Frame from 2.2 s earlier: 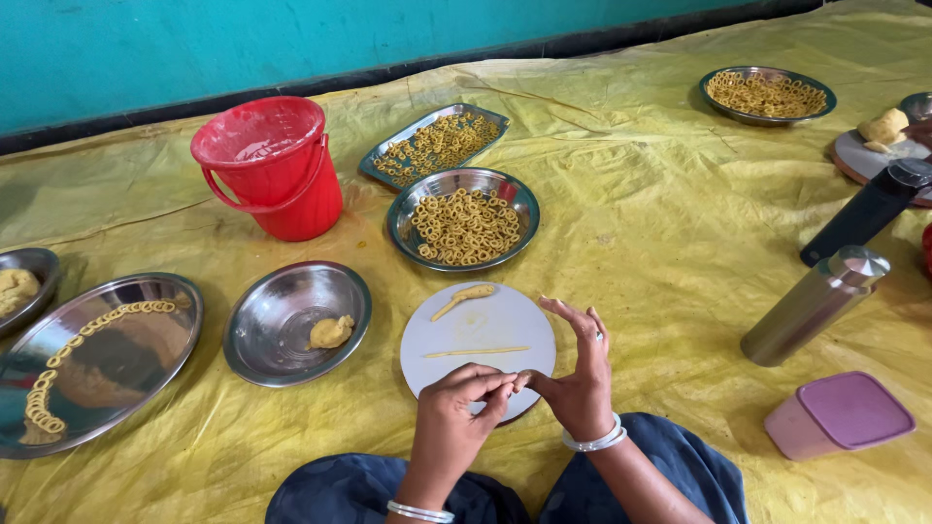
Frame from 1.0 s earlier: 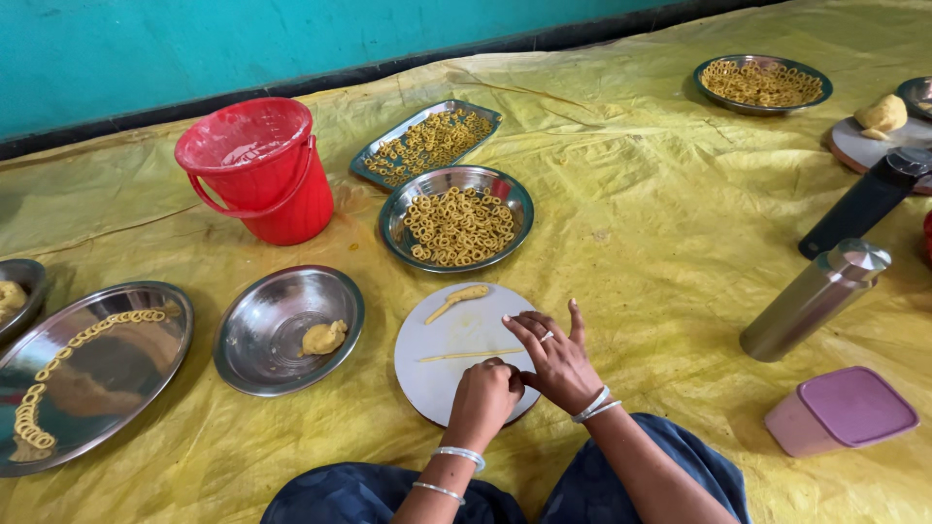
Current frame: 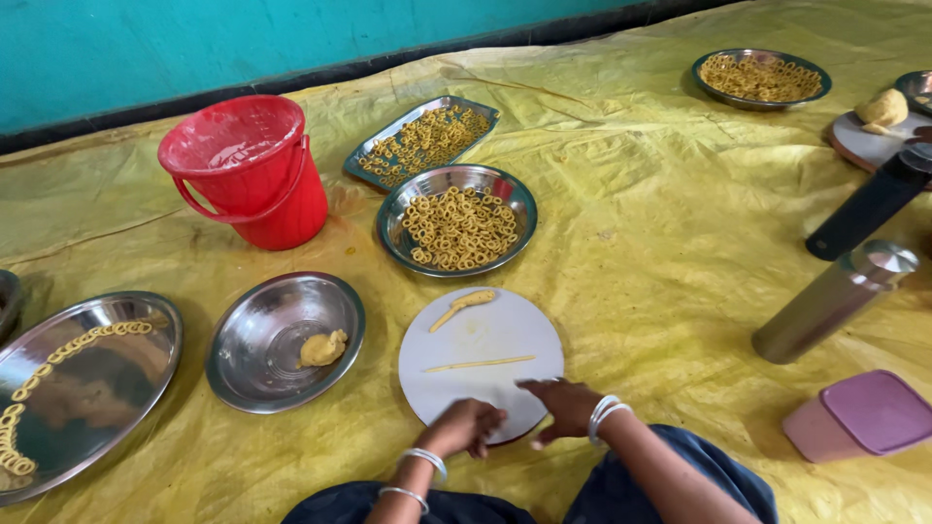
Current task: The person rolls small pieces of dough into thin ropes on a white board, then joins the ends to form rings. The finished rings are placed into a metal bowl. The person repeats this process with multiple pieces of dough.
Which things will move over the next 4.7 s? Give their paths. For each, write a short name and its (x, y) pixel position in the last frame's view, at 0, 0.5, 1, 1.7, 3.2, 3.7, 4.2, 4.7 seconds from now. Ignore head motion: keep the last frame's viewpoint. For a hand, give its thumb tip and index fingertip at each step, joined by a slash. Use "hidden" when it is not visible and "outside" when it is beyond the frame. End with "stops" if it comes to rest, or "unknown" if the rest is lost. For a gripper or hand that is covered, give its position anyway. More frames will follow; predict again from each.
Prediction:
thin dough rope: (478, 362) (478, 362) (478, 362) (464, 371) (474, 356) (474, 360) (465, 353) (456, 345)
left hand: (503, 412)/(492, 433) (388, 352)/(390, 345) (387, 358)/(388, 360) (496, 396)/(507, 393) (468, 349)/(477, 348) (475, 360)/(481, 363) (472, 370)/(455, 353) (469, 376)/(470, 359)
right hand: (536, 449)/(515, 379) (491, 392)/(513, 343) (440, 492)/(419, 450) (513, 362)/(512, 361) (481, 364)/(480, 355) (474, 363)/(478, 348) (486, 374)/(471, 365) (482, 364)/(481, 357)

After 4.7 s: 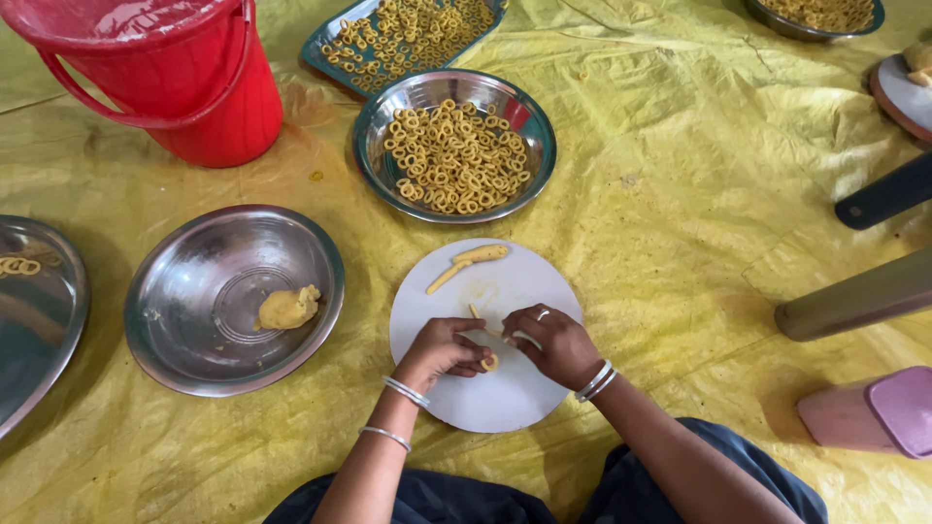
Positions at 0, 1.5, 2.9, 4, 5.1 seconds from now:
thin dough rope: (478, 316) (507, 336) (517, 333) (551, 348) (549, 357)
small dough ring: hidden hidden hidden (527, 362) (470, 183)
left hand: (489, 351)/(485, 326) (439, 196)/(437, 190) (510, 324)/(513, 322) (525, 345)/(498, 315) (478, 206)/(460, 173)
right hand: (513, 343)/(512, 334) (545, 330)/(538, 321) (529, 341)/(534, 330) (541, 355)/(545, 337) (548, 347)/(538, 342)

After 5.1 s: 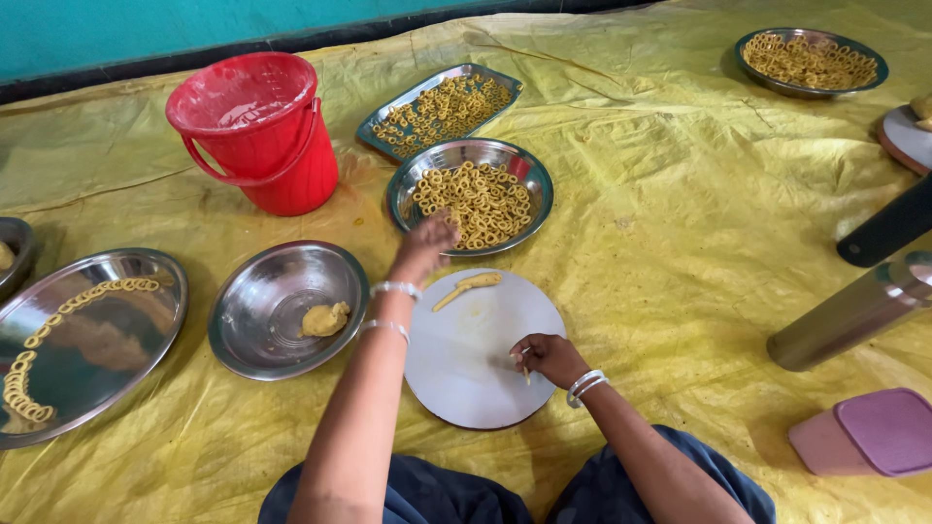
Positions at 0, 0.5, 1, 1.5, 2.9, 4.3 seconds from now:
thin dough rope: (526, 368) (513, 356) (498, 345) (507, 348) hidden hidden
left hand: (457, 238)/(447, 215) (507, 373)/(515, 377) (485, 340)/(488, 335) (501, 341)/(503, 339) (438, 272)/(434, 267) (406, 350)/(392, 334)
right hand: (526, 361)/(517, 356) (516, 343)/(514, 334) (514, 344)/(513, 337) (507, 348)/(513, 340) (535, 328)/(533, 321) (416, 353)/(415, 294)

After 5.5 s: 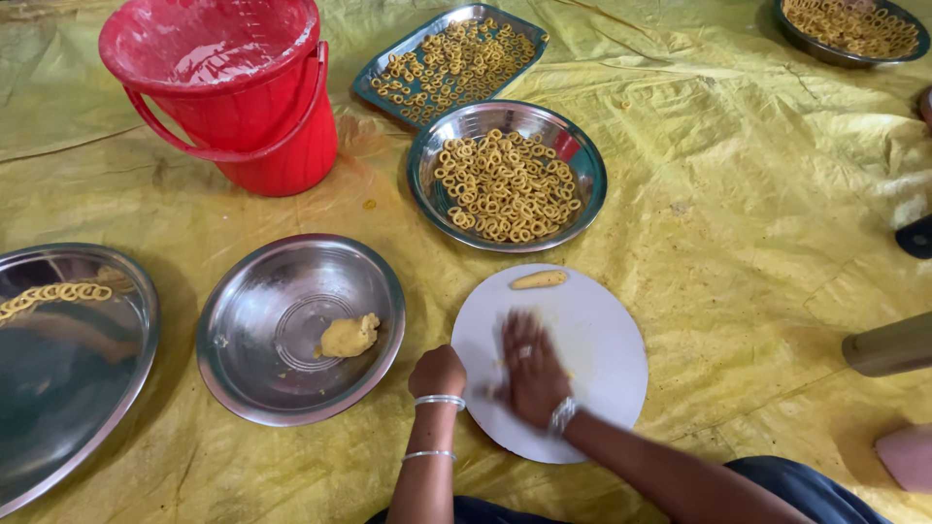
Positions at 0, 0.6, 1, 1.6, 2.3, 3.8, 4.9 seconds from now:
long dough rope: (502, 362) (508, 358) (523, 355) (530, 368) (537, 347) (534, 336) (545, 334)
left hand: (449, 361)/(450, 366) (452, 360)/(449, 361) (462, 361)/(452, 362) (449, 359)/(449, 364) (451, 357)/(450, 360) (453, 325)/(453, 325) (454, 326)/(453, 323)
right hand: (486, 390)/(509, 323) (501, 393)/(523, 329) (520, 376)/(537, 317) (530, 397)/(556, 342) (538, 358)/(569, 303) (539, 329)/(572, 281) (548, 311)/(579, 261)

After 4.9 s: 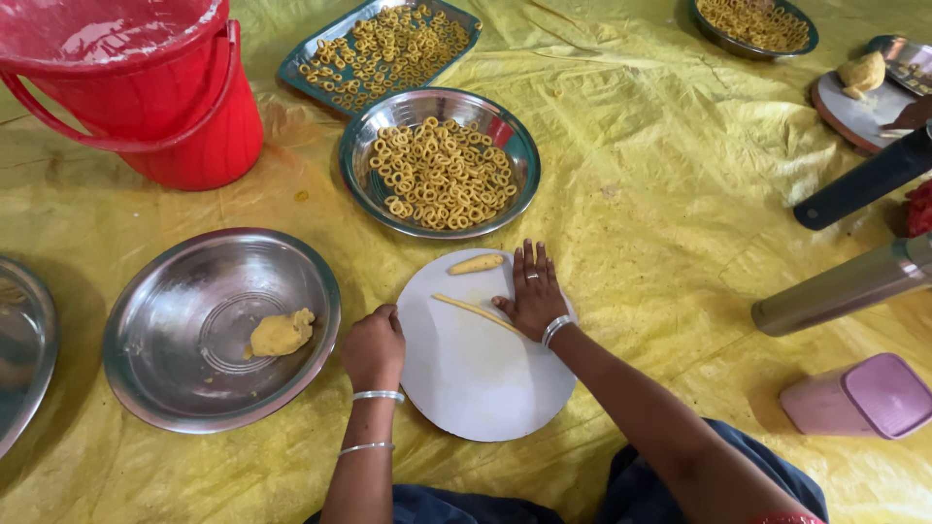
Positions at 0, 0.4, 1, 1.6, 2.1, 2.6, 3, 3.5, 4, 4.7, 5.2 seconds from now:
long dough rope: (488, 316) (464, 355) (496, 306) (501, 316) (493, 311) (510, 329) (496, 311) (474, 332) (454, 357) (470, 326) (469, 338)
left hand: (395, 312)/(394, 309) (396, 311)/(395, 309) (396, 311)/(396, 310) (403, 312)/(405, 308) (403, 312)/(405, 309) (405, 311)/(406, 309) (402, 310)/(403, 307) (402, 308)/(402, 305) (404, 306)/(404, 303) (400, 307)/(396, 292) (388, 354)/(378, 320)
right hand: (491, 293)/(520, 243) (459, 379)/(481, 313) (532, 339)/(534, 313) (530, 337)/(534, 324) (460, 356)/(474, 290) (453, 368)/(473, 299) (480, 354)/(477, 285) (462, 394)/(458, 322) (454, 404)/(452, 333) (482, 346)/(486, 288) (685, 291)/(615, 286)

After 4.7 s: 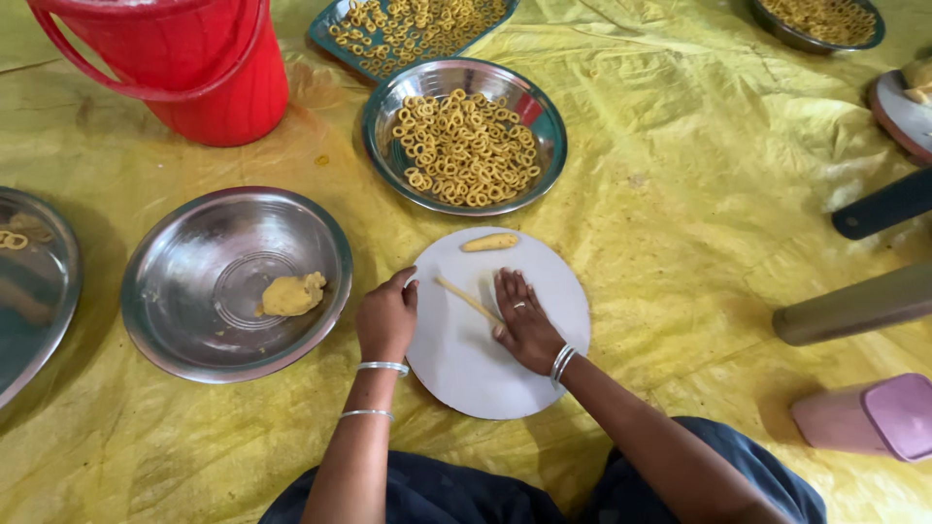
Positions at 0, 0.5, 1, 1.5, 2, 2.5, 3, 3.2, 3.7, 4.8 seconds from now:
long dough rope: (484, 310) (482, 322) (482, 322) (482, 322) (482, 322) (522, 315) (537, 315) (528, 301) (529, 298) (527, 312)
left hand: (417, 283)/(414, 268) (401, 328)/(393, 294) (428, 381)/(428, 373) (478, 386)/(471, 379) (443, 385)/(447, 367) (387, 331)/(356, 301) (398, 319)/(404, 303) (392, 312)/(400, 301) (399, 307)/(406, 297) (417, 306)/(427, 297)
right hand: (494, 330)/(503, 273) (706, 294)/(634, 283) (678, 309)/(606, 298) (546, 383)/(555, 362) (561, 360)/(572, 343) (603, 324)/(594, 318) (478, 402)/(489, 336) (448, 350)/(473, 291) (441, 338)/(473, 282) (490, 352)/(514, 296)

